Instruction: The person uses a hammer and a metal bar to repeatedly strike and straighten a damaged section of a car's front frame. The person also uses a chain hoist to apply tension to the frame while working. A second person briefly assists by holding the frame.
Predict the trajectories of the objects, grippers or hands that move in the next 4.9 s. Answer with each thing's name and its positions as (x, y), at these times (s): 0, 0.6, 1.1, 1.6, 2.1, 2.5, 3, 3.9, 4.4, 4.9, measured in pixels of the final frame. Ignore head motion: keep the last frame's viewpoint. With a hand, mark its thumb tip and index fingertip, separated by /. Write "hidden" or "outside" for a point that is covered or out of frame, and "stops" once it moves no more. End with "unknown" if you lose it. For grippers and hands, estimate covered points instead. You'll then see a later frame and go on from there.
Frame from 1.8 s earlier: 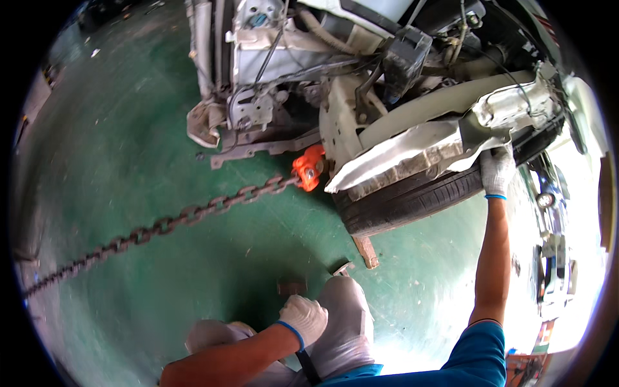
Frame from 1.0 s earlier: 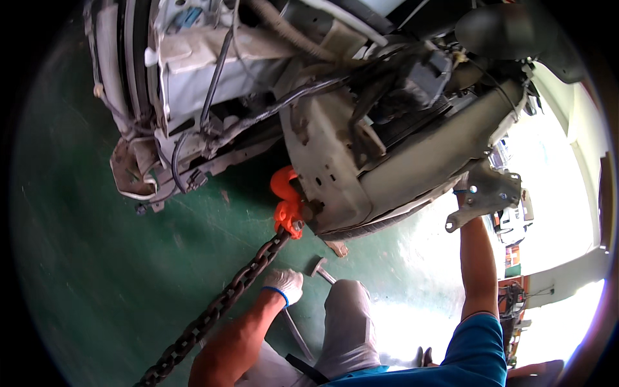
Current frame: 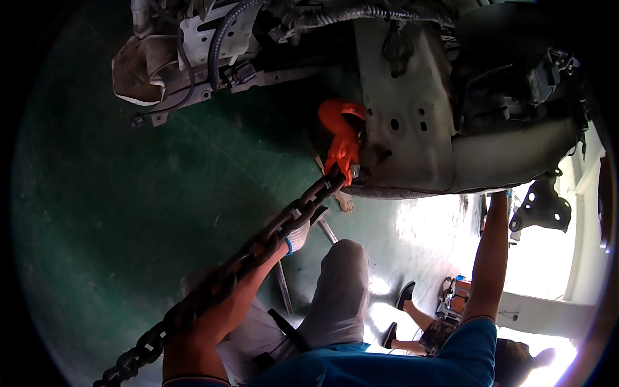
left hand: (302, 232)/(296, 225) (324, 201)/(325, 179) (378, 230)/(392, 209) (482, 179)/(490, 153) (485, 182)/(494, 163) (481, 168)/(488, 154) (486, 167)/(488, 152) (535, 183)/(519, 159) (573, 193)/(561, 167) (578, 197)/(562, 169)
right hand: (496, 139)/(509, 133) (492, 142)/(506, 136) (479, 138)/(493, 131) (477, 130)/(483, 119) (481, 137)/(492, 129) (492, 136)/(504, 127) (496, 132)/(501, 129) (497, 130)/(500, 129) (499, 136)/(505, 135) (499, 140)/(507, 137)

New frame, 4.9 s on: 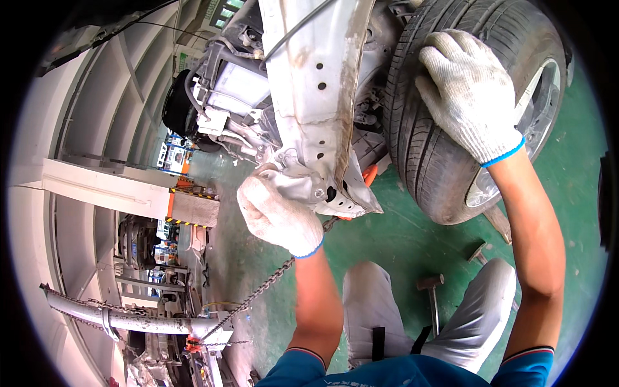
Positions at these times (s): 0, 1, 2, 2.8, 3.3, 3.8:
left hand: (246, 180)/(264, 171) (283, 223)/(278, 205) (357, 185)/(312, 168) (323, 188)/(315, 176) (268, 149)/(279, 139) (280, 201)/(267, 182)
right hand: (430, 76)/(429, 55) (428, 67)/(434, 54) (278, 170)/(278, 160) (243, 169)/(268, 168) (508, 185)/(508, 179) (510, 276)/(516, 259)

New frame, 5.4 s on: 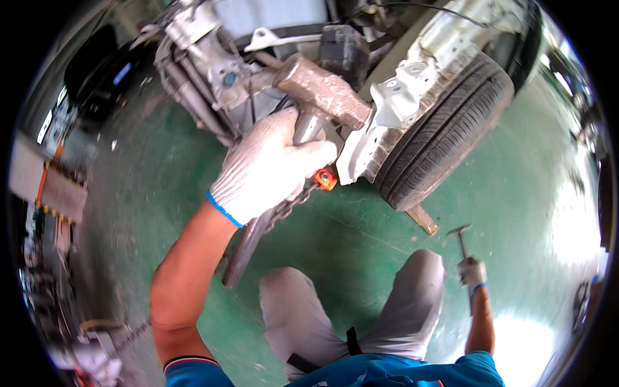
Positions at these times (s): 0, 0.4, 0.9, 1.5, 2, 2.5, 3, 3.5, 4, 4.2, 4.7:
heavy sledgehammer with metal handle: (289, 157) (264, 131) (272, 136) (294, 180) (296, 170) (297, 163) (311, 154) (299, 154) (299, 169) (304, 179) (309, 187)
slim T-shaped chisel-head hammer: (466, 258) (508, 199) (412, 142) (410, 121) (423, 142) (384, 203) (399, 224) (334, 184) (355, 200) (374, 184) (406, 124)
left hand: (331, 149)/(318, 152) (304, 133)/(293, 128) (312, 143)/(296, 134) (336, 170)/(329, 162) (329, 159)/(320, 149) (315, 159)/(307, 149) (324, 152)/(320, 162) (320, 155)/(311, 139) (329, 172)/(315, 153) (334, 179)/(325, 164) (344, 178)/(335, 164)
right hand: (465, 261)/(463, 265) (487, 190)/(475, 181) (391, 130)/(389, 131) (404, 111)/(402, 117) (421, 143)/(408, 142) (381, 214)/(372, 209) (377, 213)/(376, 205) (332, 194)/(335, 192) (352, 208)/(348, 211) (365, 185)/(367, 185) (391, 120)/(399, 126)

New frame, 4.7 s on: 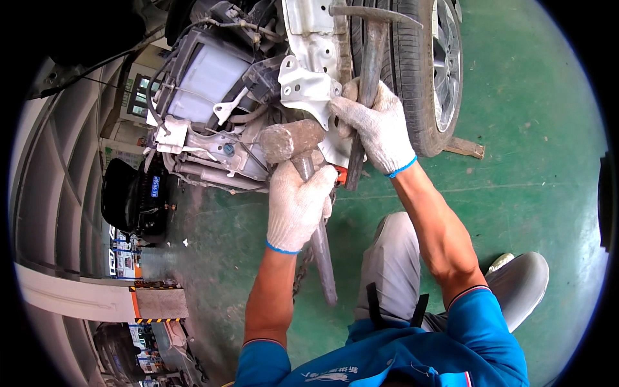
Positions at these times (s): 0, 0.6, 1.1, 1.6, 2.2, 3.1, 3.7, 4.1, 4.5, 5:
heavy sledgehammer with metal handle: (310, 192) (316, 189) (313, 189) (318, 186) (315, 187) (317, 192) (324, 189) (321, 189) (320, 189) (318, 193)
slim T-shaped chisel-head hammer: (368, 85) (397, 87) (391, 155) (379, 161) (449, 138) (392, 156) (381, 157) (463, 147) (410, 140) (404, 149)
left hand: (333, 168)/(325, 161) (337, 172)/(339, 164) (336, 157)/(340, 156) (340, 161)/(336, 174) (334, 165)/(332, 177) (333, 160)/(336, 176) (342, 163)/(346, 171) (340, 163)/(343, 175) (337, 163)/(338, 178) (336, 170)/(333, 184)
right hand: (334, 101)/(346, 98) (372, 103)/(377, 102) (377, 176)/(382, 172) (370, 179)/(378, 175) (409, 157)/(409, 156) (382, 168)/(381, 167) (383, 166)/(387, 164) (431, 154)/(420, 150) (389, 155)/(386, 153) (384, 162)/(384, 163)

